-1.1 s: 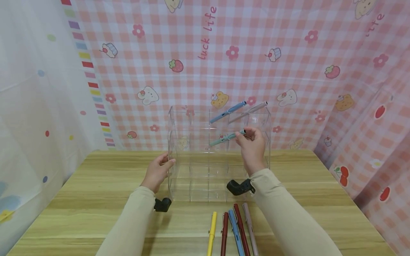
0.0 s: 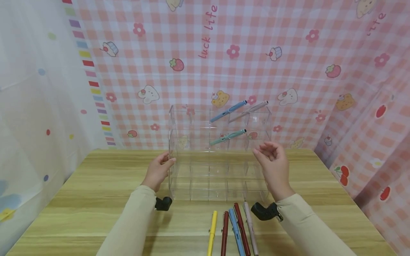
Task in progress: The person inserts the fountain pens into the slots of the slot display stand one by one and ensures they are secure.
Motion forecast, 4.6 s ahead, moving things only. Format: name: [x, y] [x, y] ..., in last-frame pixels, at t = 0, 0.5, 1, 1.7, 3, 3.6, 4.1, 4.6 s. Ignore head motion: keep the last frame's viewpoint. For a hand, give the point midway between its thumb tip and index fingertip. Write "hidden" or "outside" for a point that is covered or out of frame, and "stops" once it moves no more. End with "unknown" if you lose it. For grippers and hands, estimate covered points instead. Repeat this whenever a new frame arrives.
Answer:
pale pink fountain pen: [250, 228] [250, 228] [250, 228] [250, 228] [253, 229] [253, 228] [255, 221] [258, 206]
right hand: [255, 146] [256, 171] [252, 195] [246, 203] [243, 207] [243, 204] [246, 194] [254, 180]

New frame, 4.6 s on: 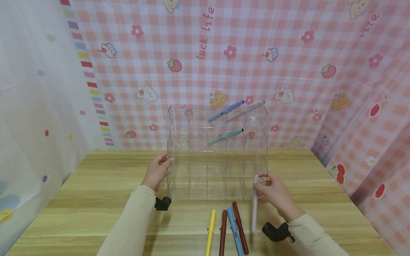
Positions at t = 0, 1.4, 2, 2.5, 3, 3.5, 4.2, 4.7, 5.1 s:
pale pink fountain pen: [255, 204] [264, 167] [267, 141] [268, 128] [264, 126] [254, 129] [247, 133] stops
right hand: [252, 179] [274, 150] [280, 130] [284, 120] [276, 119] [265, 123] [256, 126] [253, 127] [255, 129]

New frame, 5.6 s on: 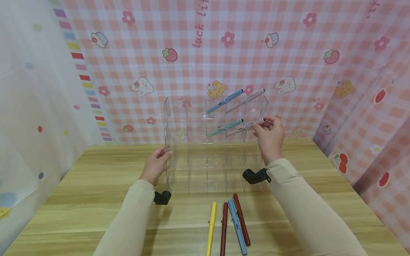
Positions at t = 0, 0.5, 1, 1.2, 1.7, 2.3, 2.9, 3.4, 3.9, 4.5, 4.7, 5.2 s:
dark red fountain pen: [242, 219] [242, 219] [242, 219] [242, 219] [242, 219] [242, 219] [242, 221] [244, 222] [244, 221] [247, 199] [247, 190] [243, 171]
right hand: [255, 120] [262, 133] [253, 160] [249, 168] [240, 186] [234, 195] [230, 197] [231, 198] [231, 195] [240, 174] [244, 166] [250, 150]

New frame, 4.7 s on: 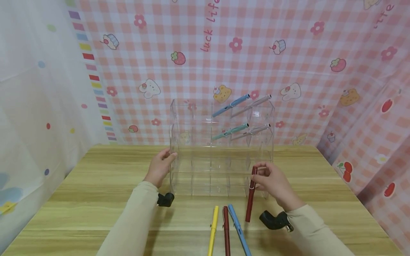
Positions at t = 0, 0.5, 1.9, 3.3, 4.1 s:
dark red fountain pen: [251, 194] [248, 174] [235, 151] [229, 157] [229, 158]
right hand: [249, 170] [255, 155] [247, 144] [239, 151] [242, 153]

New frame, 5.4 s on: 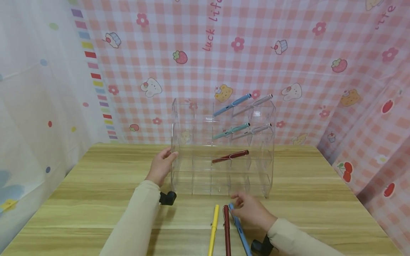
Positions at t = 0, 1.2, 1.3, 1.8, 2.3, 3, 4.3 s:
light blue fountain pen: [241, 230] [241, 230] [241, 230] [243, 227] [250, 207] [262, 174] [268, 151]
right hand: [228, 202] [228, 208] [228, 208] [231, 200] [244, 179] [269, 154] [278, 144]

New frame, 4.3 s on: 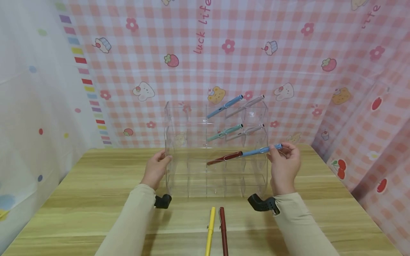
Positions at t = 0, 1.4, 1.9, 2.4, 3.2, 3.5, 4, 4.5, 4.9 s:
light blue fountain pen: [261, 151] [245, 158] stops
right hand: [271, 144] [256, 151] [254, 152] [255, 152] [244, 178] [233, 190] [222, 201] [218, 206] [216, 208]

